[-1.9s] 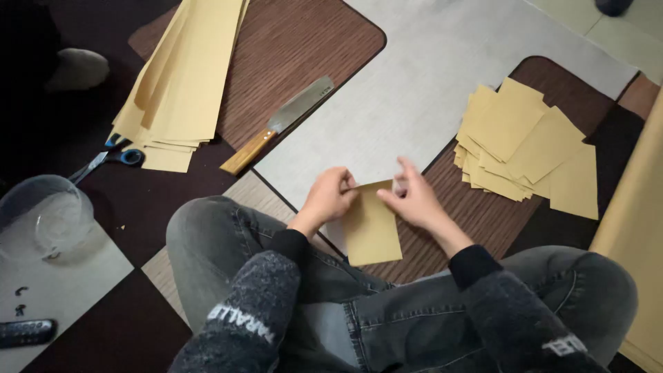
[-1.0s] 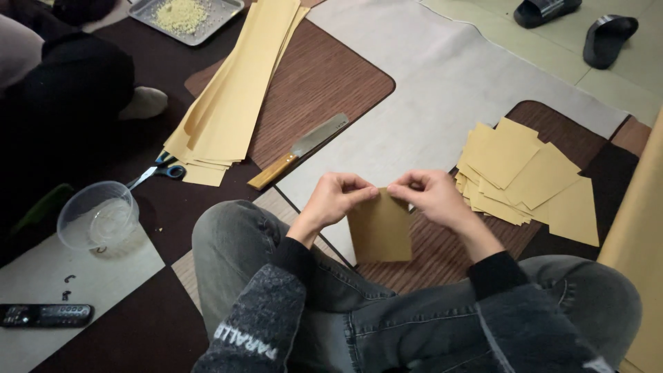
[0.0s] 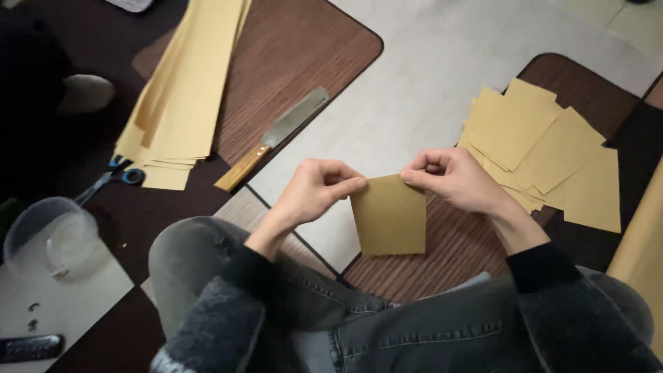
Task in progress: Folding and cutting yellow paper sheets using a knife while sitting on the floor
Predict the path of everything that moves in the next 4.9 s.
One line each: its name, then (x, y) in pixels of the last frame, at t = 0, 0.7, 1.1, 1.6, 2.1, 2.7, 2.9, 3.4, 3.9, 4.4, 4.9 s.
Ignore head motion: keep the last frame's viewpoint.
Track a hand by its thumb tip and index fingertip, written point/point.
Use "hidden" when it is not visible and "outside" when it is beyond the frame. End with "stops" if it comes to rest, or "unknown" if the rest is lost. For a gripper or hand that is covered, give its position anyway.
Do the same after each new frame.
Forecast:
small folded yellow paper sheet: (390, 217) (378, 192) (379, 190) (388, 198) (421, 165) (434, 158) (444, 167) (471, 156) (469, 155) stops
knife with wooden handle: (275, 137) (275, 137) (275, 137) (275, 137) (276, 142) (280, 136) (308, 131) (327, 142) (326, 146) stops
left hand: (361, 186)/(363, 182) (331, 158)/(333, 158) (331, 162)/(331, 163) (318, 177)/(321, 171) (262, 174)/(244, 146) (265, 164)/(255, 152) (291, 160)/(271, 156) (303, 167)/(293, 149) stops
right hand: (402, 181)/(403, 182) (380, 207)/(386, 211) (381, 207)/(389, 208) (393, 212)/(401, 214) (424, 176)/(427, 179) (438, 171)/(433, 171) (456, 183)/(451, 181) (483, 170)/(475, 174) (479, 168)/(470, 171) stops

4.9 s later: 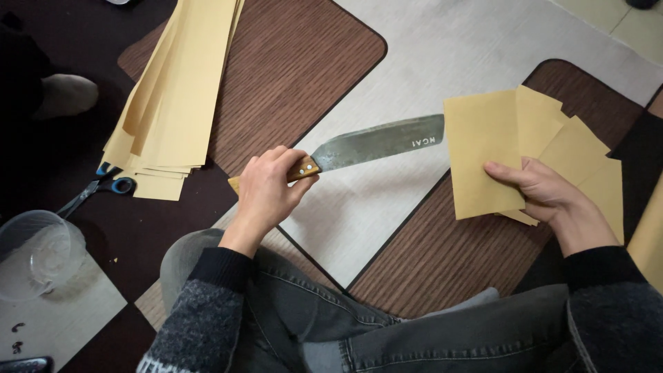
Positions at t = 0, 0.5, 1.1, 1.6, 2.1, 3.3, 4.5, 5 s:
small folded yellow paper sheet: (484, 153) (491, 151) (488, 152) (486, 155) (483, 154) (484, 149) (429, 180) (440, 173)
knife with wooden handle: (337, 154) (338, 150) (336, 148) (337, 148) (335, 148) (335, 146) (354, 158) (348, 157)
left hand: (313, 176)/(305, 160) (314, 173)/(302, 157) (313, 172)/(300, 155) (312, 171)/(300, 154) (312, 171)/(301, 155) (312, 169)/(301, 155) (327, 179)/(323, 159) (322, 179)/(318, 159)
right hand: (495, 170)/(484, 172) (500, 167)/(487, 169) (498, 169)/(486, 169) (496, 171)/(485, 172) (494, 171)/(482, 171) (495, 166)/(484, 165) (434, 195)/(439, 193) (445, 190)/(449, 190)

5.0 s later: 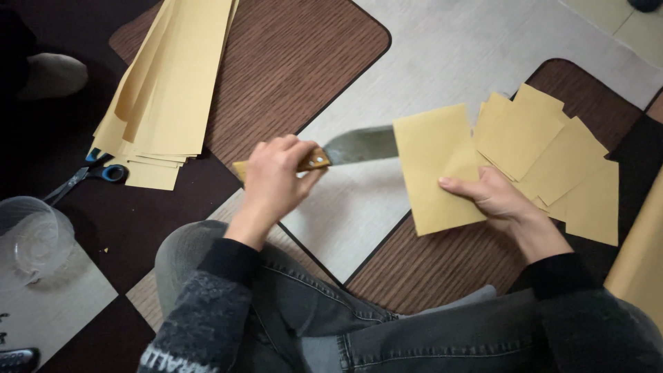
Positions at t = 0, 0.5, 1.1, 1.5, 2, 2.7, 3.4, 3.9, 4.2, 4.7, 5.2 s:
small folded yellow paper sheet: (439, 168) (428, 176) (426, 177) (425, 179) (430, 175) (445, 172) (434, 179) (430, 179) (419, 188) (446, 174) (421, 189)
knife with wooden handle: (348, 148) (356, 149) (367, 158) (359, 153) (361, 153) (344, 146) (354, 152) (363, 155) (364, 160) (344, 147) (365, 160)
left hand: (320, 170)/(317, 150) (328, 171)/(323, 151) (339, 176)/(335, 157) (330, 173)/(327, 153) (332, 174)/(329, 154) (316, 168)/(311, 147) (327, 173)/(323, 152) (336, 175)/(333, 155) (338, 177)/(336, 158) (316, 169)/(312, 148) (339, 178)/(337, 157)
right hand: (444, 185)/(448, 185) (433, 192)/(436, 190) (430, 193)/(434, 191) (431, 196)/(435, 195) (435, 190)/(439, 187) (451, 188)/(454, 188) (438, 194)/(444, 190) (438, 193)/(441, 190) (427, 202)/(431, 201) (452, 190)/(456, 191) (428, 204)/(432, 201)

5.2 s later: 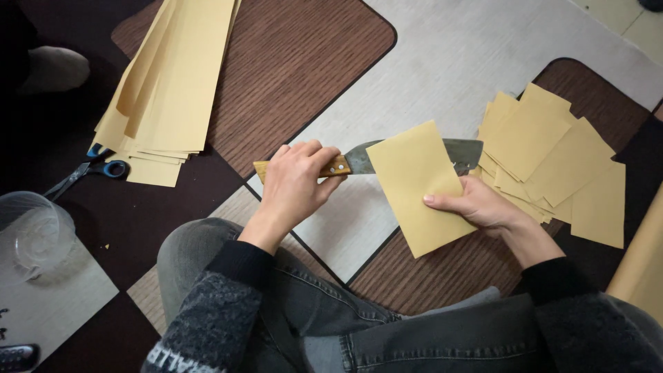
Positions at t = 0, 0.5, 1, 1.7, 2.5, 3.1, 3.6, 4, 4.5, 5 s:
small folded yellow paper sheet: (421, 188) (440, 177) (418, 189) (418, 193) (426, 192) (417, 202) (421, 201) (420, 201) (423, 180) (431, 167)
knife with wooden handle: (366, 159) (348, 148) (363, 158) (364, 160) (350, 151) (363, 156) (351, 152) (334, 130) (291, 124) (298, 132)
left hand: (339, 176)/(337, 156) (322, 169)/(318, 147) (337, 176)/(334, 154) (341, 179)/(339, 156) (322, 172)/(319, 149) (334, 175)/(332, 152) (319, 171)/(318, 149) (306, 160)/(302, 137) (282, 153)/(271, 138) (295, 163)/(282, 142)
right hand: (428, 203)/(432, 200) (448, 192)/(451, 192) (428, 204)/(432, 203) (428, 206)/(431, 205) (436, 206)/(441, 205) (425, 216)/(433, 217) (429, 214)/(438, 215) (429, 215)/(437, 214) (427, 195)/(433, 198) (428, 180)/(431, 184)

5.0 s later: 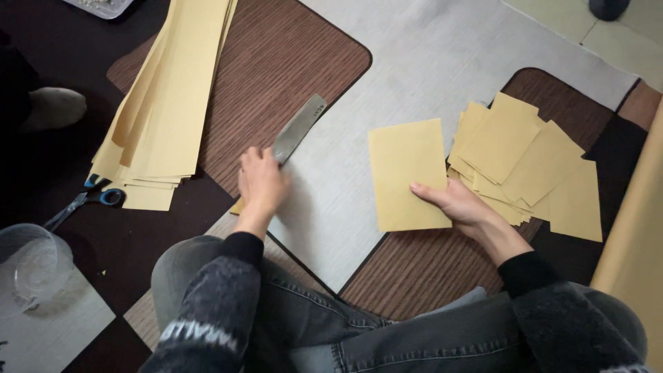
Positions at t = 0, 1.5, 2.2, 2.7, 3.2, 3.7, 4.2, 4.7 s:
small folded yellow paper sheet: (410, 175) (526, 142) (522, 151) stops
long yellow paper strip: (185, 83) (185, 83) (185, 83) (185, 83) (175, 80) (219, 68) (298, 126) (321, 147)
left hand: (284, 178)/(270, 158) (359, 188)/(357, 181) (352, 186)/(344, 174) (215, 168)/(201, 152) (184, 173)/(183, 169) (275, 166)/(270, 170) (390, 200)/(387, 195) (362, 172)/(368, 190)
right hand: (411, 188)/(415, 191) (523, 171)/(518, 176) (456, 160)/(474, 144) (413, 176)/(417, 144) (406, 179)/(408, 153) (388, 194)/(385, 171) (389, 203)/(391, 196) (440, 178)/(442, 177)

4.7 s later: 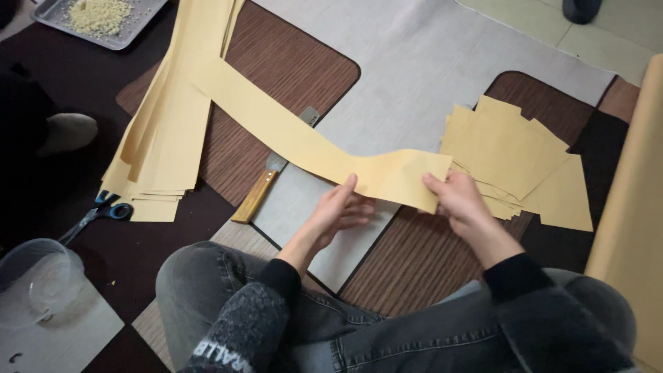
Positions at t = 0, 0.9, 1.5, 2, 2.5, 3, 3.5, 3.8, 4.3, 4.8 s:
long yellow paper strip: (311, 150) (368, 169) (368, 194) (366, 197) (307, 157) (293, 167) (346, 182) stops
left hand: (353, 174)/(361, 192) (312, 161)/(314, 160) (276, 156)/(285, 162) (268, 166)/(272, 167) (205, 123)/(189, 104) (345, 154)/(357, 130) (379, 222)/(385, 199) (379, 217)/(385, 200) stops
right hand: (430, 177)/(433, 177) (513, 183)/(508, 190) (523, 198)/(534, 209) (529, 211)/(538, 221) (508, 184)/(512, 187) (430, 193)/(433, 192) (436, 195)/(437, 199) (438, 197)/(437, 200) stops

